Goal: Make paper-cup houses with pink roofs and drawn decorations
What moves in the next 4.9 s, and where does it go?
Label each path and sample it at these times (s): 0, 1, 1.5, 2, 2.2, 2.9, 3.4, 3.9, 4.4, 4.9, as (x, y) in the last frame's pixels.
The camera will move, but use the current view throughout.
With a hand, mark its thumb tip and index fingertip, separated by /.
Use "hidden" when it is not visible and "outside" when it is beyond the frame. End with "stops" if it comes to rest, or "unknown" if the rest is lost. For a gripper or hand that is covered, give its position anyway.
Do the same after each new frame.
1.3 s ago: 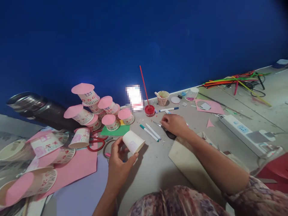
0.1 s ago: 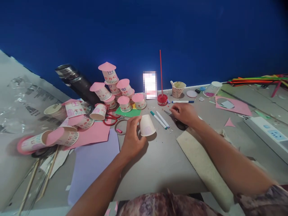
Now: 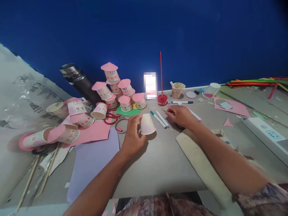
white paper cup with pink drawings: (148, 124) (144, 121) (150, 125) (145, 117) (151, 120) (150, 123) (150, 126) stops
white marker with pink end: (194, 115) (194, 115) (194, 115) (194, 115) (194, 115) (194, 115) (194, 115) (194, 110) (163, 128) (170, 118)
white marker with blue end: (162, 118) (165, 112) (172, 104) (159, 110) (164, 106) (165, 106) (159, 113) (162, 112) stops
small pink marker cap: hidden hidden hidden hidden hidden hidden hidden hidden (147, 132) (150, 124)
left hand: (141, 133)/(143, 116) (143, 130)/(138, 113) (146, 136)/(145, 117) (144, 124)/(138, 112) (145, 126)/(146, 113) (144, 127)/(147, 117) (147, 131)/(147, 120) (146, 129)/(147, 119) (147, 132)/(149, 126) (146, 129)/(143, 142)
right hand: (168, 112)/(168, 114) (167, 113)/(160, 109) (167, 105)/(165, 104) (161, 116)/(157, 112) (166, 108)/(160, 105) (168, 108)/(164, 109) (163, 112)/(163, 113) (195, 114)/(199, 114) (168, 128)/(165, 130) unknown

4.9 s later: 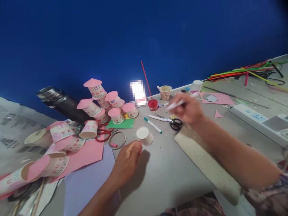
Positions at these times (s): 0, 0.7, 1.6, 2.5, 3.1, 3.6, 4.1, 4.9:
white marker with pink end: (161, 124) (167, 111) (154, 126) (153, 128) (152, 128) (152, 130) (153, 129) (155, 126)
small pink marker cap: (143, 133) (145, 124) hidden hidden hidden hidden hidden hidden
left hand: (140, 139)/(139, 155) (146, 143)/(140, 126) (140, 148)/(139, 127) (143, 150)/(140, 128) stops

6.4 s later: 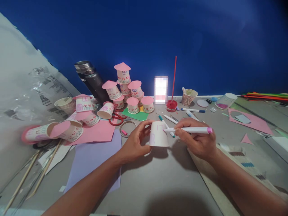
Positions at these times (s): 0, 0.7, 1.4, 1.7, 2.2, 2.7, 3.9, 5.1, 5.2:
white marker with pink end: (189, 130) (186, 134) (191, 130) (186, 132) (190, 129) (188, 131) (190, 130) (182, 123) (177, 124)
right hand: (176, 129)/(175, 133) (172, 132)/(171, 136) (178, 128)/(177, 133) (174, 130)/(172, 135) (178, 127)/(177, 132) (177, 129)/(175, 134) (178, 128)/(177, 135) (171, 128)/(170, 116) (166, 136)/(167, 115)

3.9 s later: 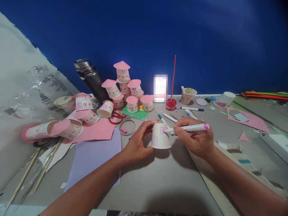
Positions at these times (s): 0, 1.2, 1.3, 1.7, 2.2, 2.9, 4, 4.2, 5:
white paper cup with pink drawings: (161, 136) (159, 131) (159, 131) (157, 129) (157, 132) (153, 148) (149, 125) (150, 126) (152, 128)
white marker with pink end: (188, 128) (180, 121) (176, 122) (171, 122) (169, 125) (163, 135) (177, 118) (178, 136) (175, 137)
left hand: (155, 148)/(158, 124) (157, 147)/(155, 122) (158, 145)/(154, 121) (156, 146)/(153, 118) (154, 145)/(155, 120) (152, 128)/(166, 148) (149, 137)/(144, 114) (149, 137)/(145, 115) (151, 140)/(148, 118)
right hand: (176, 126)/(175, 132) (170, 126)/(169, 114) (165, 133)/(166, 113) (161, 145)/(162, 114) (162, 146)/(161, 116) (163, 155)/(153, 127) (172, 140)/(172, 106) (166, 140)/(163, 121) (165, 136)/(161, 136)

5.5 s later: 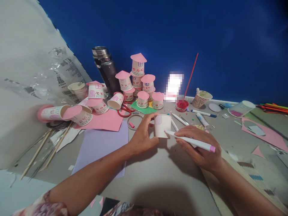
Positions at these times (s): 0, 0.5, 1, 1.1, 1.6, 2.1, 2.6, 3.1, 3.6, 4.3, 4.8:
white marker with pink end: (191, 141) (193, 141) (192, 141) (192, 142) (194, 142) (194, 140) (198, 139) (199, 138) (200, 139) (199, 143) (196, 143)
right hand: (179, 138)/(174, 138) (180, 138)/(174, 139) (180, 138)/(173, 139) (180, 139)/(174, 140) (182, 139)/(176, 141) (181, 137)/(177, 138) (185, 135)/(182, 138) (186, 134)/(182, 137) (186, 135)/(182, 138) (185, 140)/(180, 143) (183, 140)/(177, 143)

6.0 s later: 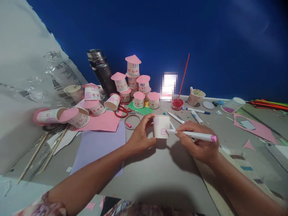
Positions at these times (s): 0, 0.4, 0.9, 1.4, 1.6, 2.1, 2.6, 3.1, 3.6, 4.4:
white paper cup with pink drawings: (161, 127) (161, 127) (161, 126) (159, 123) (161, 127) (148, 136) (159, 133) (156, 130) (159, 133) (160, 136)
white marker with pink end: (193, 134) (190, 136) (199, 128) (192, 116) (191, 118) (175, 129) (178, 127) (184, 122) (202, 125) (198, 126)
left hand: (159, 139)/(158, 117) (158, 140)/(157, 118) (159, 138)/(156, 116) (159, 135)/(155, 115) (155, 130)/(160, 119) (151, 122)/(166, 133) (151, 119)/(162, 123) (158, 140)/(156, 116) (163, 144)/(157, 121) (163, 147)/(158, 123)
right hand: (179, 132)/(175, 136) (178, 133)/(174, 138) (183, 124)/(180, 125) (185, 114)/(181, 113) (184, 116)/(179, 112) (164, 149)/(164, 121) (164, 149)/(166, 119) (173, 135)/(174, 113) (187, 122)/(183, 123) (185, 124)/(181, 126)

